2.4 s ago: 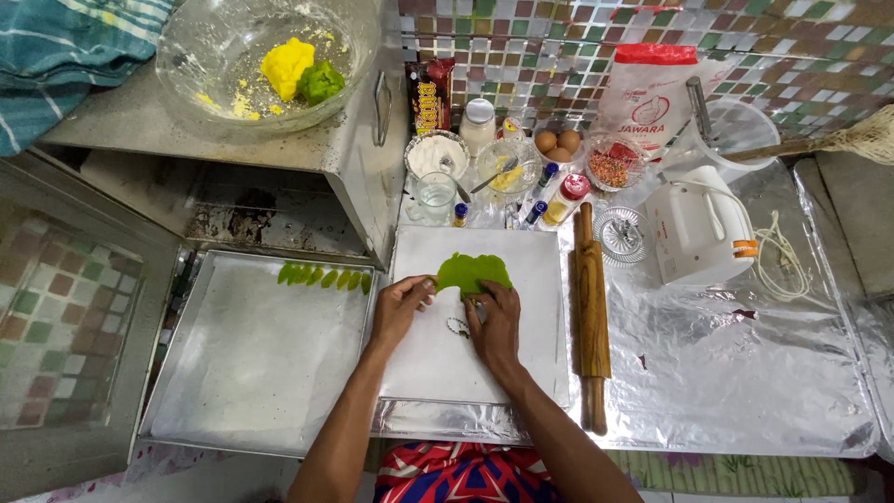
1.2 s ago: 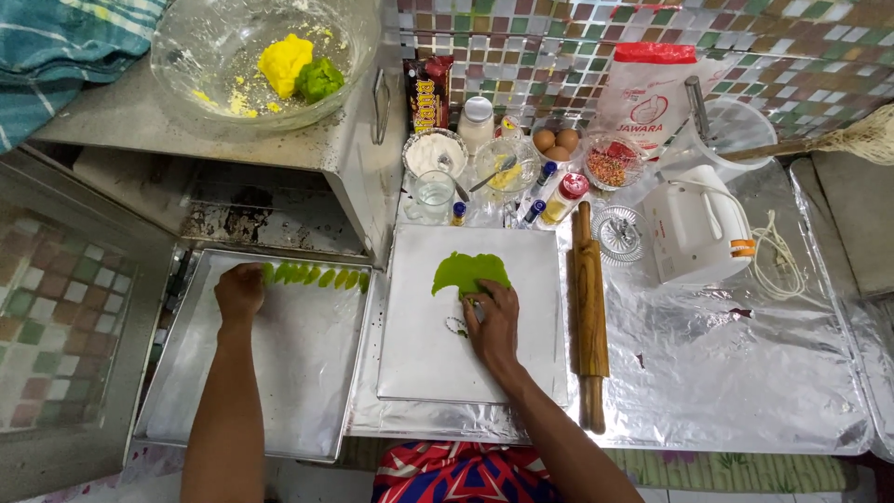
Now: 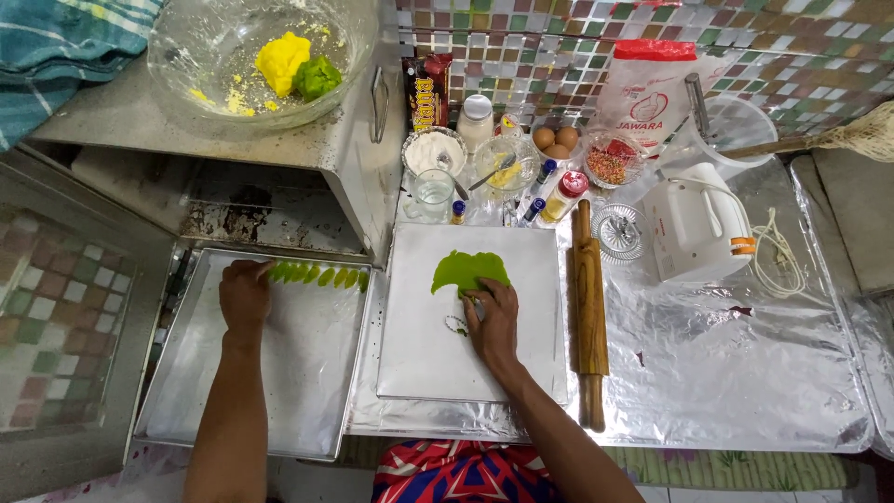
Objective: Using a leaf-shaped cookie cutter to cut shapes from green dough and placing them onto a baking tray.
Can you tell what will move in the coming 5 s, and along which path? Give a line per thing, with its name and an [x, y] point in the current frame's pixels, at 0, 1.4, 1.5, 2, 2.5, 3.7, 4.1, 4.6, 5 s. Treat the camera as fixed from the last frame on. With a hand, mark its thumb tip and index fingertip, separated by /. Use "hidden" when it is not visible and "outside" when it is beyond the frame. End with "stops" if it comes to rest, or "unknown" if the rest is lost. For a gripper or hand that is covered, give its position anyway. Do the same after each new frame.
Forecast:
leaf-shaped metal cookie cutter: [455, 326] [455, 326] [459, 322] [457, 320] [455, 320] [443, 288] stops
left hand: [264, 272]/[273, 264] [458, 309]/[461, 291] [458, 305]/[461, 297] [445, 300]/[452, 295] [433, 296]/[447, 290] [448, 299]/[453, 292] stops
right hand: [468, 298]/[469, 295] [474, 301]/[469, 291] [481, 302]/[473, 291] [475, 307]/[468, 298] [465, 341]/[461, 331] [479, 285]/[471, 282] [480, 288]/[471, 283] [482, 289]/[474, 276] [494, 285]/[487, 266]

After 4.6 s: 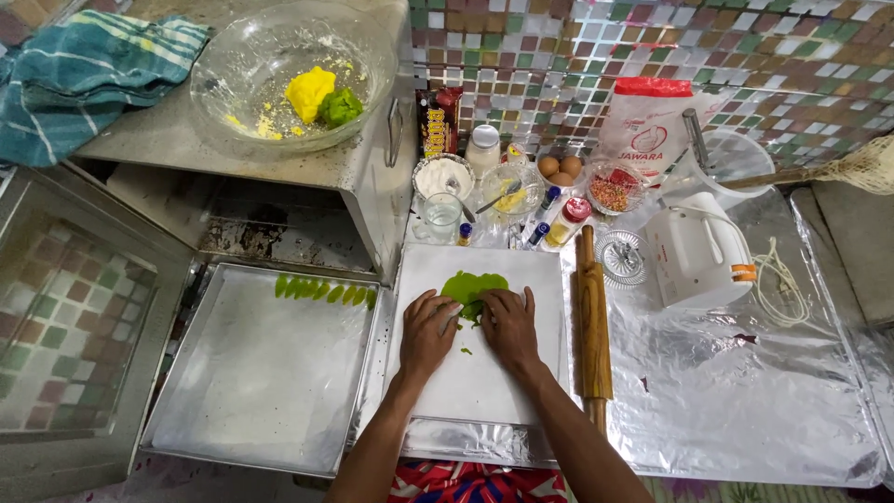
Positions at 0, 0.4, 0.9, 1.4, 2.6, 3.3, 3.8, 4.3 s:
left hand: [455, 317]/[459, 306] [457, 318]/[459, 307] [454, 318]/[463, 311] [453, 319]/[464, 309] [472, 298]/[474, 281] [511, 281]/[504, 255] [500, 270]/[493, 246] [490, 268]/[488, 247]
right hand: [488, 310]/[481, 297] [501, 306]/[494, 287] [491, 312]/[479, 295] [483, 313]/[472, 298] [464, 332]/[461, 310] stops

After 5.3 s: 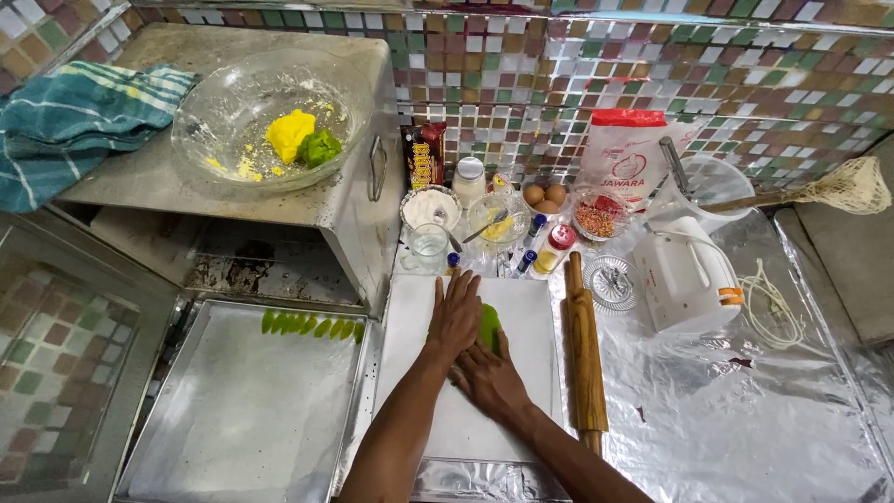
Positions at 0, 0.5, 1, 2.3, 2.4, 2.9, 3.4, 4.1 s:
left hand: [479, 304]/[478, 277] [479, 298]/[475, 274] [478, 298]/[475, 277] [455, 348]/[451, 335] [454, 347]/[451, 335] [453, 348]/[453, 337] [457, 349]/[452, 335] [462, 364]/[461, 352]
right hand: [451, 366]/[450, 349] [451, 369]/[450, 349] [451, 371]/[451, 350] [479, 351]/[471, 329] [483, 351]/[471, 329] [488, 349]/[470, 329] [482, 352]/[469, 328] [476, 363]/[473, 351]

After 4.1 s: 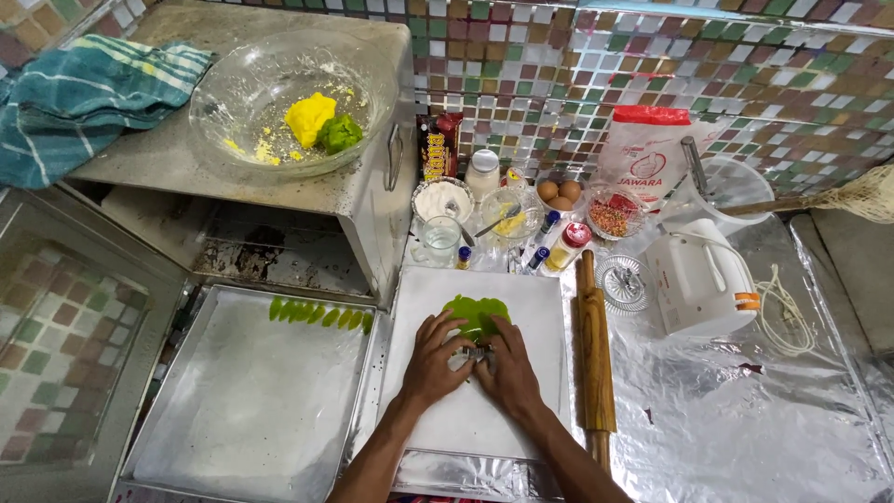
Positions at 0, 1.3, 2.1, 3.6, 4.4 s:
green dough leaf: hidden hidden hidden [459, 339] [444, 329]
left hand: [472, 359]/[472, 348] [453, 343]/[454, 342] [449, 336]/[453, 328] [467, 346]/[464, 343] [439, 335]/[440, 322]

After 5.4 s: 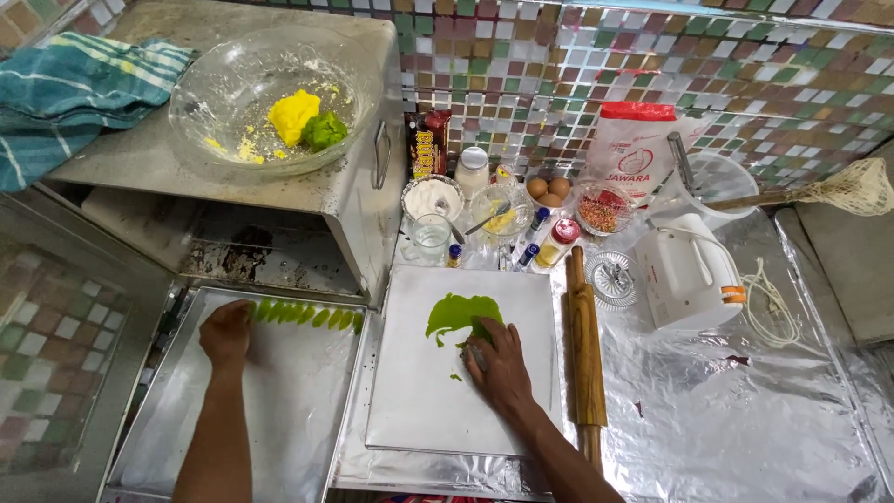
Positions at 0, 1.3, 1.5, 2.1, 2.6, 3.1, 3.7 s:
leaf-shaped metal cookie cutter: [471, 356] [471, 357] [471, 357] [467, 361] [464, 359] [479, 330] [476, 324]
left hand: [219, 305]/[230, 299] [245, 304]/[253, 300] [245, 311]/[253, 303] [401, 332]/[411, 330] [459, 366]/[467, 357] [476, 335]/[479, 329] [454, 330]/[463, 314]
right hand: [466, 349]/[468, 342] [469, 347]/[469, 339] [472, 346]/[471, 338] [516, 329]/[509, 328] [516, 332]/[509, 325] [487, 343]/[495, 313] [487, 338]/[490, 321]

